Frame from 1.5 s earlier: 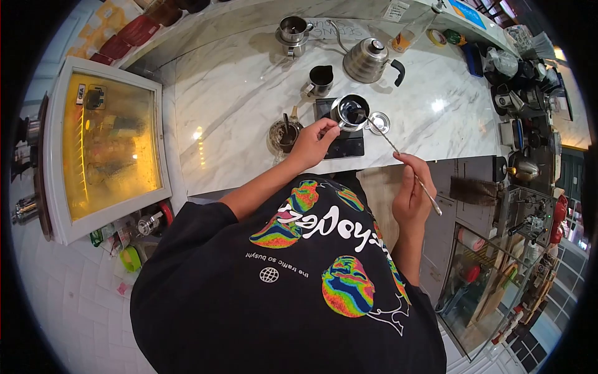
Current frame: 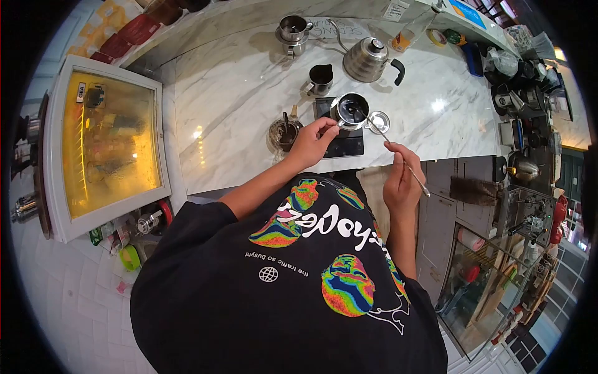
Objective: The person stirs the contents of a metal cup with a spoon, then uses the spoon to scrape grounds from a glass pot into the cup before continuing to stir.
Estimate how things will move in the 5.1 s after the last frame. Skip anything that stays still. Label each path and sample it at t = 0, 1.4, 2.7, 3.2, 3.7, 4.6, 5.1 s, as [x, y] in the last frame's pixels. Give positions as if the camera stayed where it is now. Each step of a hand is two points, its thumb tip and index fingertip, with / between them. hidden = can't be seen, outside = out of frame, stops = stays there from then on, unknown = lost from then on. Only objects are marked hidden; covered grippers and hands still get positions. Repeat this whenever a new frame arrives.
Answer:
long metal bar spoon: [392, 149] [394, 142] [396, 143] [393, 144] [395, 141] [416, 117] [415, 109]
right hand: [397, 153]/[390, 145] [397, 145]/[393, 140] [399, 146]/[395, 143] [394, 146]/[390, 143] [398, 145]/[396, 140] [422, 122]/[417, 120] [419, 109]/[413, 111]

